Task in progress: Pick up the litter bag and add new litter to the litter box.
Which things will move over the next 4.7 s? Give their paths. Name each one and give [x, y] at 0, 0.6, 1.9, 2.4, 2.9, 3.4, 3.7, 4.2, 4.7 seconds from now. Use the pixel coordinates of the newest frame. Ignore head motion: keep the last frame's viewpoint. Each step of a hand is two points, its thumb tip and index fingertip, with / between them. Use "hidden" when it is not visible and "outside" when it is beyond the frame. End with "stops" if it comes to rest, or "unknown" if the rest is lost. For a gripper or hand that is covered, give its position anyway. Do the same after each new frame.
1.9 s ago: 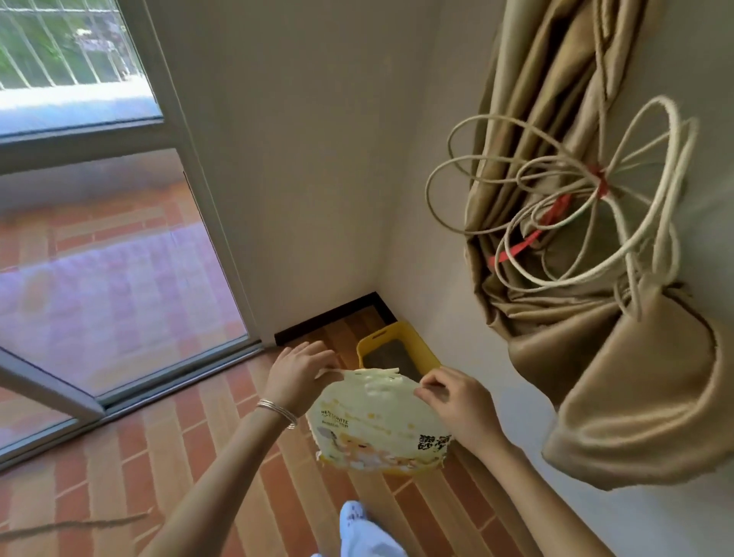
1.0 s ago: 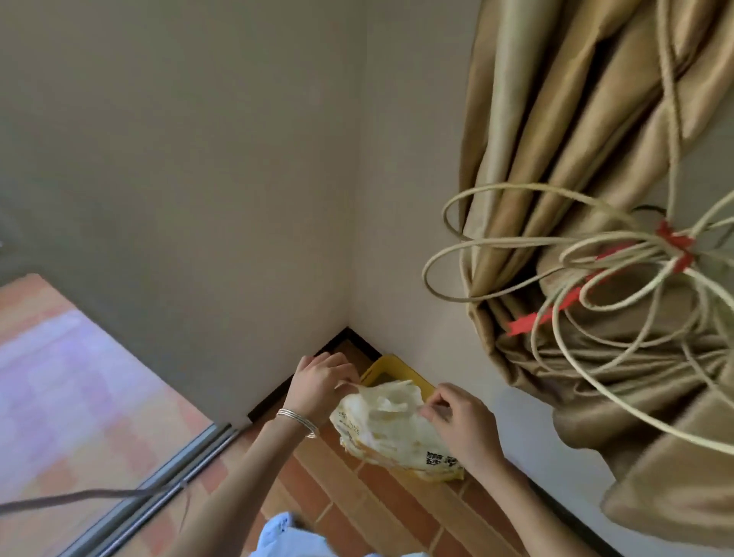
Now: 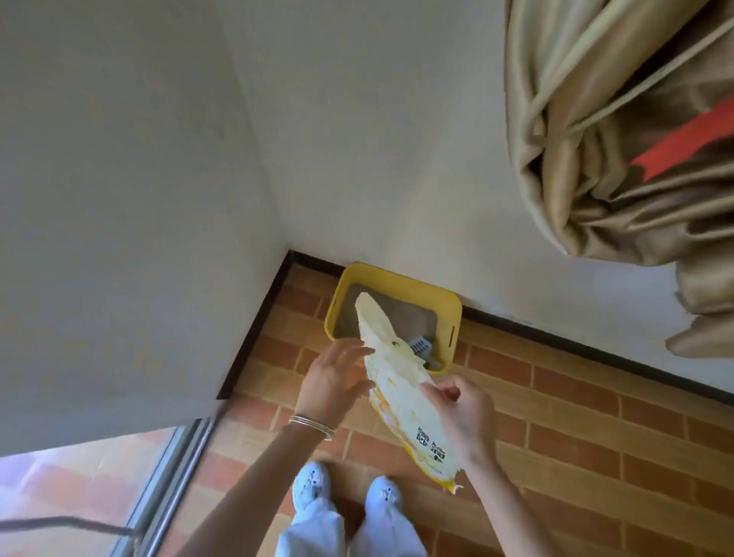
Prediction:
cream and yellow cat litter bag: [405, 394] [403, 362] [407, 379] [396, 362] [398, 356] [388, 359] [391, 356] [388, 347] [391, 356]
left hand: [375, 384]/[371, 353] [415, 429]/[399, 388] [408, 382]/[405, 381] [402, 450]/[376, 413] [382, 425]/[375, 428] [390, 404]/[381, 418] [396, 400]/[388, 408] [395, 387]/[391, 390] [374, 419]/[379, 404]
right hand: [421, 388]/[432, 399] [410, 359]/[415, 366] [392, 410]/[400, 414] [389, 387]/[394, 394] [393, 371]/[394, 373] [393, 437]/[391, 420] [371, 480]/[382, 438] [390, 441]/[386, 432] [397, 416]/[399, 416]

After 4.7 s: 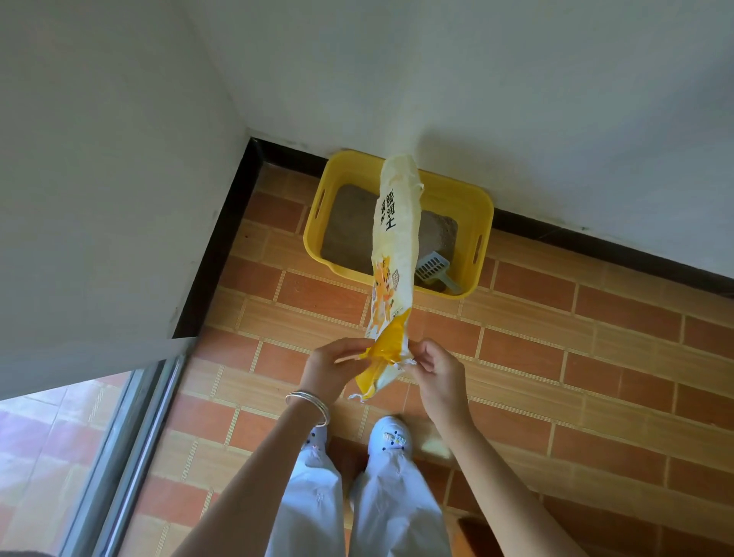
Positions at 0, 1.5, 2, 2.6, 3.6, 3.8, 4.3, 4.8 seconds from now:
cream and yellow cat litter bag: [392, 273] [397, 273] [394, 281] [387, 297] [393, 316] [396, 312] [386, 320] [380, 374]
left hand: [368, 365]/[374, 345] [386, 321]/[383, 318] [378, 356]/[375, 352] [410, 326]/[385, 311] [388, 351]/[395, 335] [383, 351]/[390, 336] [396, 298]/[384, 281] [420, 267]/[399, 251]
right hand: [402, 361]/[405, 364] [398, 338]/[400, 332] [409, 299]/[408, 299] [385, 377]/[391, 365] [389, 283]/[411, 280] [405, 284]/[409, 281] [405, 295]/[409, 294] [391, 327]/[395, 328]

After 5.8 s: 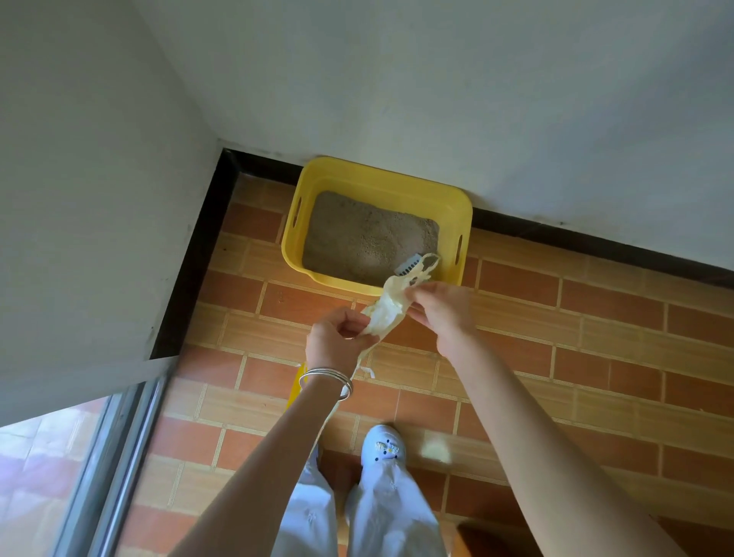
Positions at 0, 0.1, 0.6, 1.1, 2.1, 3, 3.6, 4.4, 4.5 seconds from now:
cream and yellow cat litter bag: [365, 339] [363, 343] [376, 316] [379, 321] [367, 358] hidden hidden hidden hidden
left hand: [376, 342]/[370, 327] [372, 350]/[367, 329] [370, 301]/[368, 292] [368, 315]/[361, 300] [357, 393]/[355, 385] unknown
right hand: [406, 294]/[407, 291] [404, 300]/[404, 298] [391, 311]/[394, 313] [398, 335]/[401, 317] [375, 364]/[383, 367] unknown

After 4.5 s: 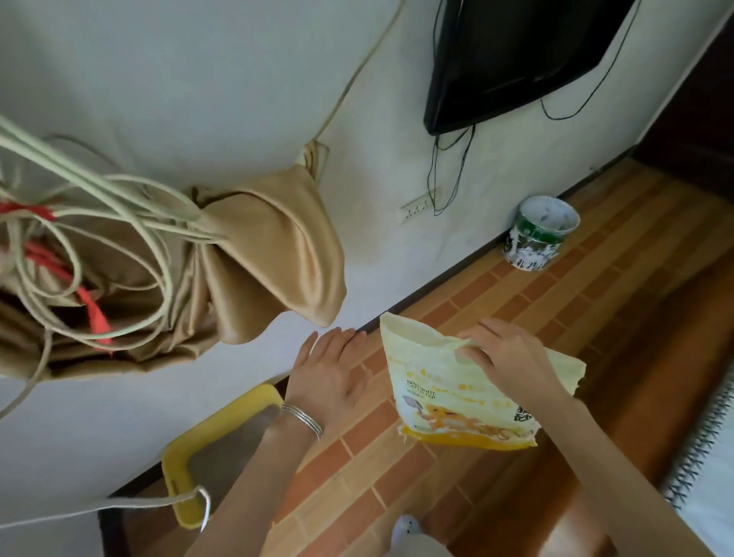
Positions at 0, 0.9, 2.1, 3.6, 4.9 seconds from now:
cream and yellow cat litter bag: [468, 388] [551, 301] [649, 223] [712, 140] outside
left hand: [364, 370]/[359, 343] [472, 258]/[468, 241] [589, 179]/[579, 172] [669, 115]/[660, 116] [724, 83]/[710, 89]
right hand: [467, 351]/[466, 342] [551, 263]/[552, 256] [653, 189]/[652, 184] [721, 129]/[724, 125] outside

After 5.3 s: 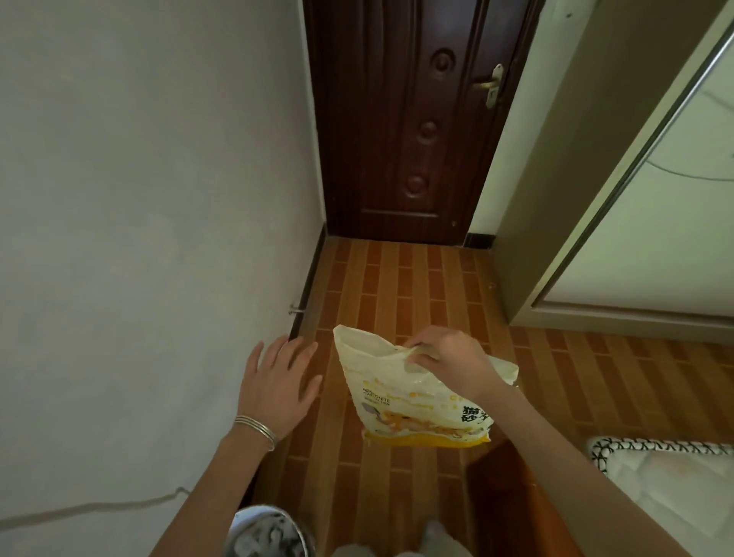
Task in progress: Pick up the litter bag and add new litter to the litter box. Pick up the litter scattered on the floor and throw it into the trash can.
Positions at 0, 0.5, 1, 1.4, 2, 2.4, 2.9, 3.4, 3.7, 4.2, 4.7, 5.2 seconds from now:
cream and yellow cat litter bag: [419, 390] [422, 297] [419, 236] [379, 203] [331, 183] [324, 178] [319, 225] [317, 268] stops
left hand: [316, 376]/[306, 359] [349, 275]/[334, 283] [345, 239]/[332, 251] [320, 207]/[310, 226] [299, 194]/[290, 209] [317, 196]/[304, 206] [318, 234]/[306, 242] [317, 277]/[308, 284] [313, 278]/[304, 283] [306, 228]/[294, 236] [318, 166]/[295, 172] [376, 186]/[359, 200]
right hand: [413, 354]/[406, 345] [415, 261]/[408, 257] [405, 215]/[399, 213] [371, 184]/[367, 183] [324, 173]/[320, 172] [315, 171]/[311, 170] [315, 220]/[311, 221] [313, 262]/[310, 263] [303, 259]/[294, 259] [302, 215]/[286, 208] [313, 150]/[293, 145] [347, 165]/[333, 172]

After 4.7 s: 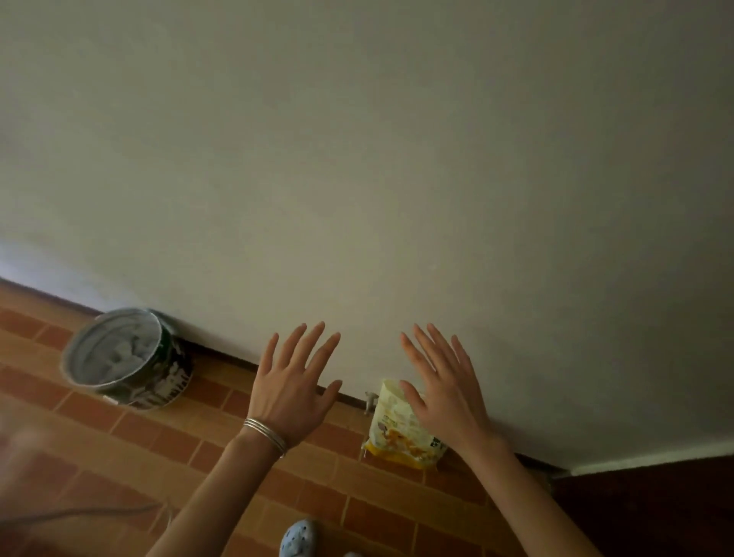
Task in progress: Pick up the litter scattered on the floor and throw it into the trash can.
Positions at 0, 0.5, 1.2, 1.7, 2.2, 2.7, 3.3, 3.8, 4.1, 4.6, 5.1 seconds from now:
left hand: [341, 380]/[333, 337] [145, 499]/[129, 443] outside outside outside outside outside outside outside outside outside
right hand: [400, 375]/[405, 331] [226, 426]/[207, 386] outside outside outside outside outside outside outside outside outside

